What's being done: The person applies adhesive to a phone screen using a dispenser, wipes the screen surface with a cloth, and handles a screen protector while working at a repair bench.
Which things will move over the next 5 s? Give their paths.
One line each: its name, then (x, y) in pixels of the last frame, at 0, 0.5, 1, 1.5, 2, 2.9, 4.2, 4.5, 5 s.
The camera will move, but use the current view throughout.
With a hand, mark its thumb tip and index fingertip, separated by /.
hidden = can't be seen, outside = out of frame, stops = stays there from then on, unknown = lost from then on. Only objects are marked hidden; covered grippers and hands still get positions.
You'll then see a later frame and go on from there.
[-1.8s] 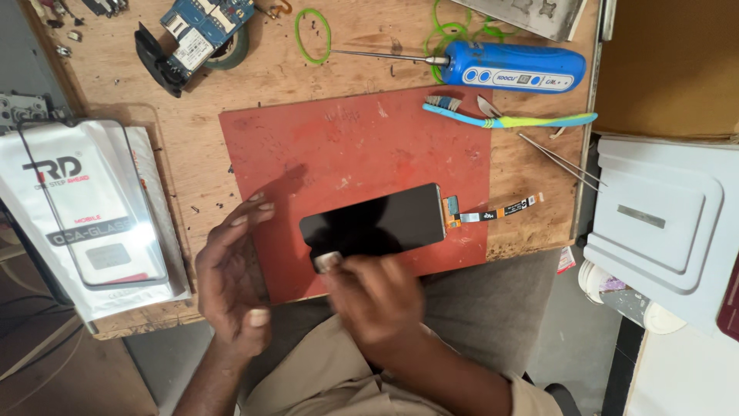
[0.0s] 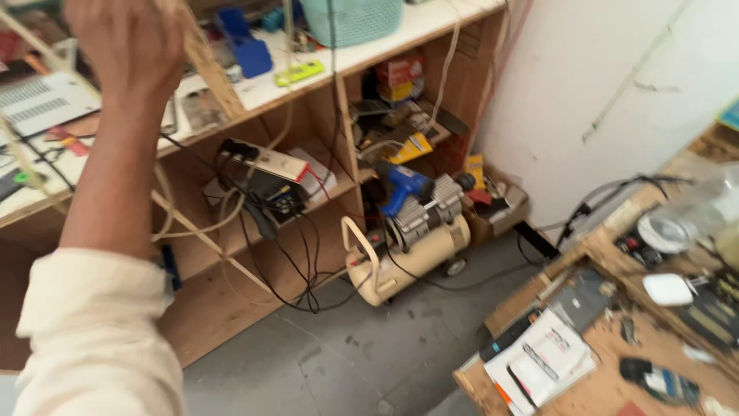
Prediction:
small white wiping cloth: hidden hidden hidden (471, 241) (437, 251) (474, 226) (456, 248) (350, 277) (482, 255)
right hand: (538, 287)/(549, 279) (537, 274)/(548, 267) (537, 279)/(545, 272) (478, 250)/(484, 242) (430, 256)/(435, 248) (471, 232)/(477, 225) (449, 257)/(454, 248) (354, 287)/(356, 282) (470, 265)/(475, 259)

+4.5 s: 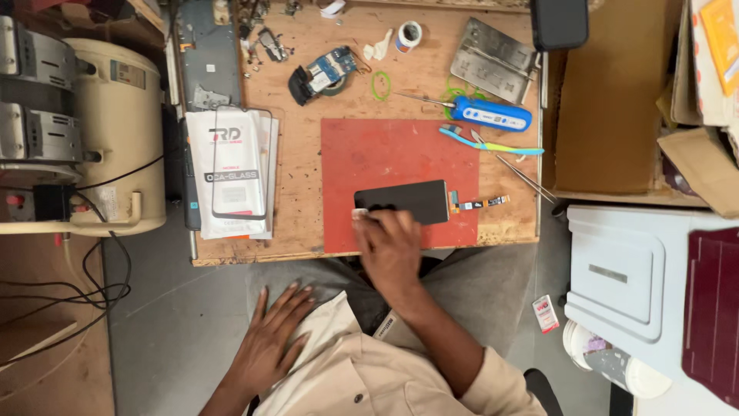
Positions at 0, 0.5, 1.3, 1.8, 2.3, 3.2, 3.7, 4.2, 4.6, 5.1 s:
clear screen glass with black border: (240, 163) (240, 163) (240, 163) (240, 163) (240, 163) (240, 163) (240, 163) (241, 150) (247, 151) (226, 146)
small white wiping cloth: (359, 214) (458, 195) (454, 193) (330, 244) (406, 216) (392, 217) (426, 204) (454, 188) (411, 187) (339, 224)
left hand: (306, 328)/(314, 294) (275, 303)/(239, 273) (273, 297)/(239, 276) (273, 296)/(240, 274) (273, 296)/(240, 275) (275, 297)/(242, 276) (263, 285)/(254, 287) (285, 175)/(215, 139) (280, 174)/(202, 129) (257, 166)/(182, 126)
right hand: (362, 223)/(364, 217) (450, 205)/(453, 198) (446, 201)/(450, 194) (337, 251)/(338, 245) (403, 223)/(406, 218) (390, 226)/(393, 220) (426, 211)/(429, 206) (453, 192)/(458, 184) (408, 194)/(411, 187) (344, 237)/(345, 228)

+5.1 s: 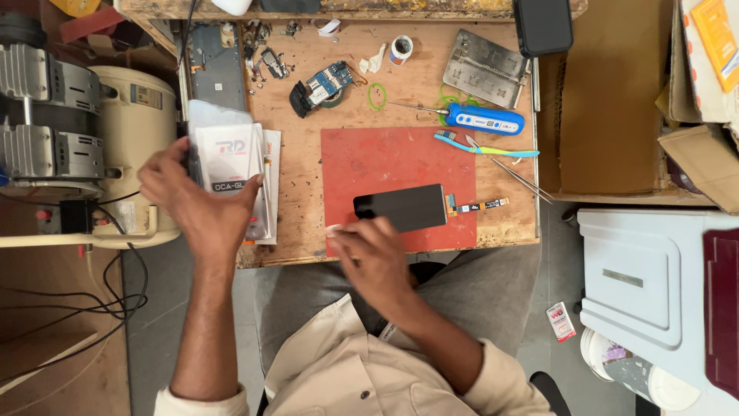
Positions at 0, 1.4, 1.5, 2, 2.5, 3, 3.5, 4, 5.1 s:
clear screen glass with black border: (225, 162) (208, 271) (214, 269) (221, 271) (220, 273) (221, 284) (220, 289) stops
small white wiping cloth: (334, 231) (439, 214) (437, 213) (347, 230) (440, 221) (356, 238) (398, 253) (463, 227) (384, 240)
left hand: (256, 179)/(185, 145) (131, 318)/(182, 231) (135, 312)/(193, 226) (142, 313)/(201, 231) (143, 312)/(198, 239) (143, 327)/(204, 239) (143, 334)/(206, 241) stops
right hand: (339, 244)/(339, 235) (432, 222)/(436, 212) (436, 219)/(439, 209) (346, 241)/(345, 233) (432, 228)/(435, 219) (354, 248)/(354, 241) (398, 258)/(399, 248) (461, 231)/(466, 220) (381, 246)/(382, 236)

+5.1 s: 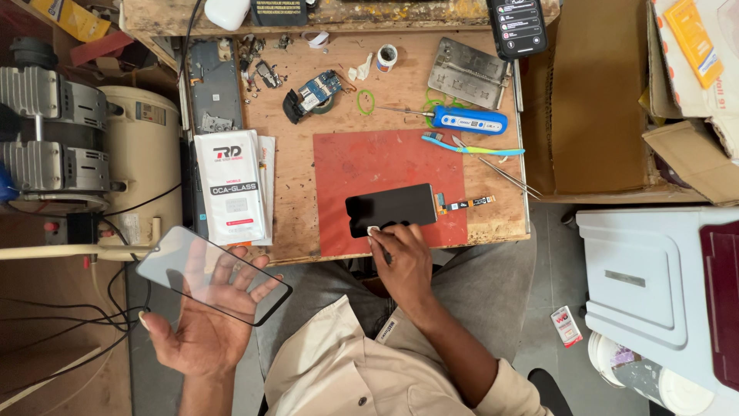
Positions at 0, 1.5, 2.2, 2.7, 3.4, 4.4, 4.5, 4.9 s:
clear screen glass with black border: (214, 276) (212, 280) (227, 301) (250, 312) (314, 279) (309, 290) (308, 291) (303, 294)
small white wiping cloth: (373, 231) (279, 141) stops
left hand: (142, 315)/(204, 234) (149, 311)/(202, 244) (189, 349)/(227, 239) (228, 350)/(254, 247) (303, 306)/(312, 235) (301, 327)/(309, 248) (299, 327)/(307, 248) (297, 323)/(302, 250)
right hand: (371, 239)/(372, 229) (368, 336)/(356, 316) (400, 335)/(392, 316) (312, 366)/(308, 355) (359, 338)/(354, 327) (352, 346)/(347, 337) stops

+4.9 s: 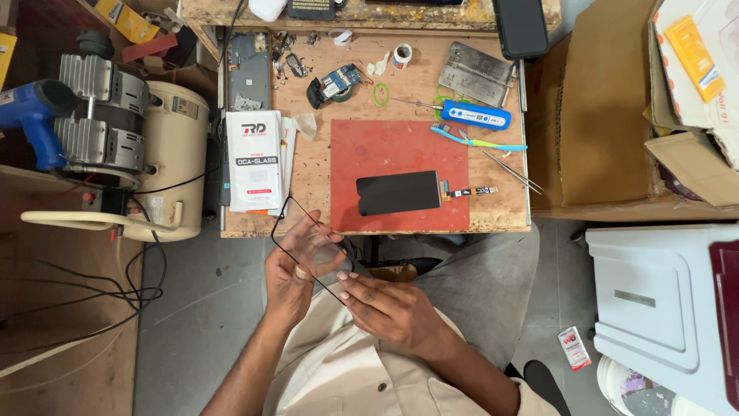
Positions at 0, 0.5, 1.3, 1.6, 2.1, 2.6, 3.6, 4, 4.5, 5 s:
black phone display panel with flex cable: (398, 193) (398, 193) (398, 193) (398, 193) (398, 193) (398, 193) (387, 198) (370, 214) (344, 241) (362, 232)
clear screen glass with black border: (314, 248) (307, 253) (286, 289) (267, 282) (211, 307) (204, 296) (219, 290) (253, 287) (260, 286) (239, 280)
thin clear backing film: hidden hidden (298, 273) (285, 239) (326, 70) (356, 92) stops
left hand: (307, 267)/(317, 215) (299, 272)/(307, 218) (285, 297)/(291, 259) (277, 295)/(267, 247) (195, 320)/(225, 264) (180, 324)/(221, 251) (198, 318)/(237, 247) (227, 305)/(276, 247) (214, 286)/(287, 258) (195, 295)/(269, 241)
right hand: (351, 306)/(347, 292) (347, 304)/(348, 298) (336, 245)/(333, 247) (329, 198)/(329, 201) (383, 89)/(382, 89) (404, 138)/(407, 114) (407, 223)/(405, 175) (388, 243)/(391, 192) (381, 230)/(358, 226) (410, 217)/(364, 216)

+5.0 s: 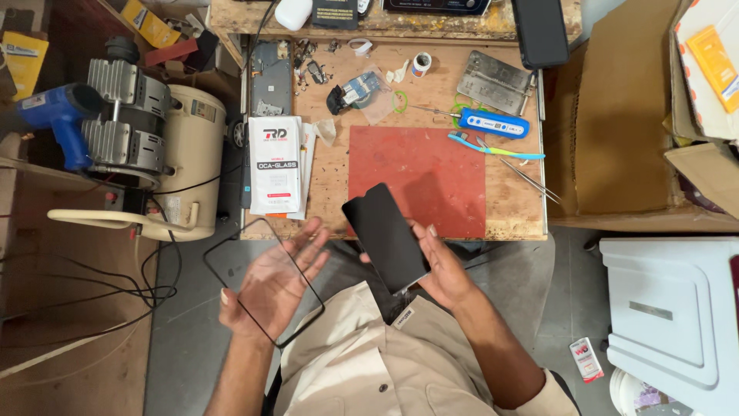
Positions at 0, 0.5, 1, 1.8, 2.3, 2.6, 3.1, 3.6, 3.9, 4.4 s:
black phone display panel with flex cable: (386, 238) (416, 223) (431, 224) (413, 224) (236, 313) (193, 339) (181, 347) (197, 338) (206, 337) (216, 333)
clear screen glass with black border: (264, 282) (265, 256) (262, 257) (265, 270) (276, 277) (253, 288) (252, 290) (278, 294) (283, 296) (288, 295)
left hand: (224, 295)/(293, 245) (192, 268)/(281, 211) (193, 273)/(262, 205) (231, 315)/(238, 219) (258, 325)/(265, 229) (259, 339)/(269, 237) (256, 345)/(274, 243) (259, 348)/(277, 246) (267, 350)/(279, 249) (274, 347)/(286, 249)
right hand: (432, 225)/(385, 222) (447, 221)/(398, 211) (449, 228)/(400, 221) (438, 258)/(421, 220) (336, 304)/(328, 271) (322, 318)/(310, 286) (315, 325)/(302, 292) (316, 330)/(301, 297) (316, 334)/(304, 299) (324, 333)/(312, 298)

